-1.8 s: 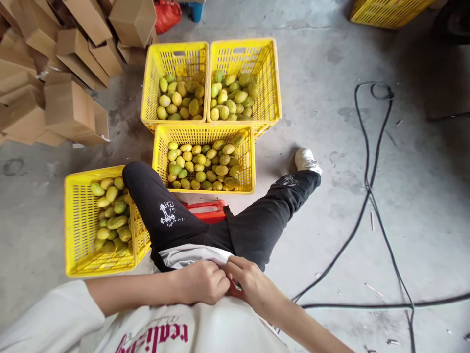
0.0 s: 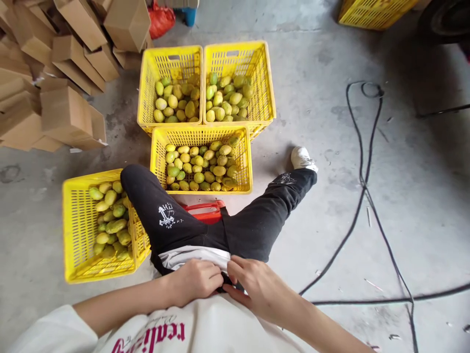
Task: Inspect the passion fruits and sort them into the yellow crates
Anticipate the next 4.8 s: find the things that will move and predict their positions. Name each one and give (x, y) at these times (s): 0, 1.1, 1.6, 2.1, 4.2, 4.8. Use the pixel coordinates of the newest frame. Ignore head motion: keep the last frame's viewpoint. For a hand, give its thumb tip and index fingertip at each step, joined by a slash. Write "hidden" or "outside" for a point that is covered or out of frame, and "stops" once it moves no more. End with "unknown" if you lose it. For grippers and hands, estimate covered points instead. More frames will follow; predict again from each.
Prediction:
left hand: (223, 287)/(216, 284) (224, 282)/(217, 286) (233, 302)/(227, 300) (233, 304)/(225, 303) unknown
right hand: (228, 280)/(234, 284) (231, 289)/(234, 298) (234, 293)/(227, 281) (237, 305)/(232, 293) (240, 300)/(236, 291) (228, 230)/(225, 233)

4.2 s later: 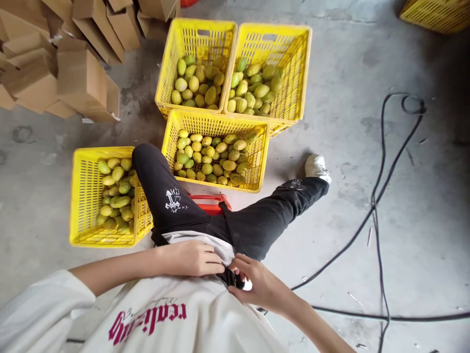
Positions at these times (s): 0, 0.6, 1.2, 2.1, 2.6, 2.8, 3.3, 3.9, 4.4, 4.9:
green passion fruit with a pale patch: (189, 164) (189, 164) (189, 164) (189, 164) (189, 164) (189, 164) (200, 150) (204, 147) (198, 139) (202, 143)
yellow passion fruit: (197, 157) (197, 157) (197, 157) (197, 157) (197, 157) (198, 157) (228, 154) (250, 157) (247, 153) (240, 159)
right hand: (235, 288)/(233, 280) (235, 223)/(231, 225) (232, 212)/(230, 213) (204, 175)/(203, 177) (196, 161)/(203, 155) (195, 160)/(203, 155) (230, 153)/(225, 152) (259, 152)/(249, 143) (260, 153)/(252, 142) (250, 149)/(239, 146)

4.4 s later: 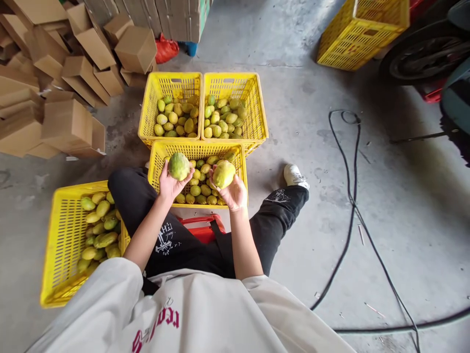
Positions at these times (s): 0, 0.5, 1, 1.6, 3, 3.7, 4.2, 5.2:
green passion fruit with a pale patch: (178, 167) (183, 169) (185, 169) stops
left hand: (168, 159)/(184, 158) (172, 158)/(190, 159) (175, 159)/(191, 159) (177, 159)/(190, 159) (177, 161)/(189, 158) (176, 160)/(190, 158) (175, 160)/(190, 159) (178, 165)/(190, 159)
right hand: (235, 173)/(227, 164) (227, 170)/(217, 169) (231, 172)/(225, 167) (231, 173)/(224, 168) (229, 176)/(223, 168) (230, 175)/(222, 170) (237, 173)/(226, 170) (233, 174)/(224, 165)

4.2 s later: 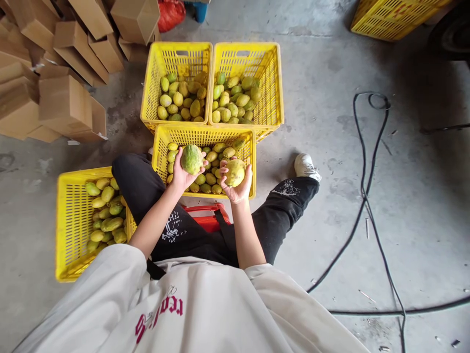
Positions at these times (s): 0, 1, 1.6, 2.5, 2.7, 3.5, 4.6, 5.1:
yellow passion fruit: (235, 173) (233, 174) (234, 167) (235, 175) (233, 172) (226, 173) (238, 178) (226, 167)

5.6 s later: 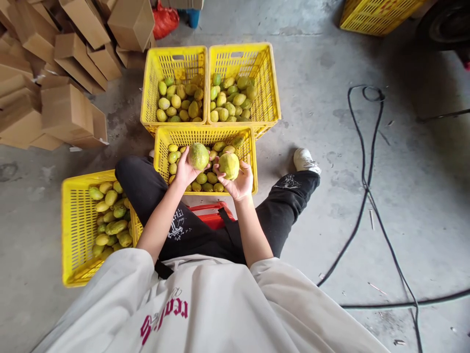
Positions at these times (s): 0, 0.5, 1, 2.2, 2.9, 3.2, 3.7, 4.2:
yellow passion fruit: (229, 165) (237, 169) (238, 161) (232, 163) (234, 162) (237, 162) (233, 168) (235, 168)
right hand: (239, 159)/(228, 153) (249, 158)/(240, 155) (248, 158)/(237, 149) (243, 159)/(231, 151) (244, 162)/(239, 149) (246, 162)/(239, 151) (243, 164)/(232, 156) (242, 161)/(233, 154)

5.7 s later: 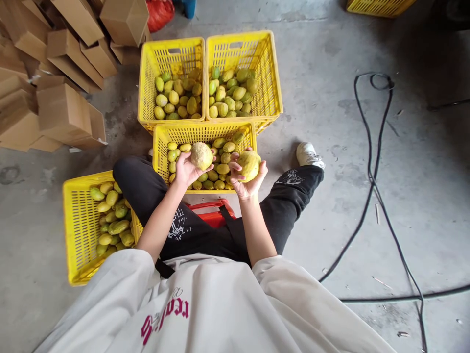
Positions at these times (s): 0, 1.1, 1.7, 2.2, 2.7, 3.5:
yellow passion fruit: (248, 166) (234, 162) (235, 169) (240, 169) (240, 165) (237, 164)
left hand: (191, 149)/(204, 143) (185, 146)/(199, 141) stops
right hand: (264, 159)/(252, 151) (248, 160)/(239, 147) (244, 157)/(235, 154) (253, 157)/(240, 154) (250, 159)/(237, 154) (245, 159)/(236, 151)

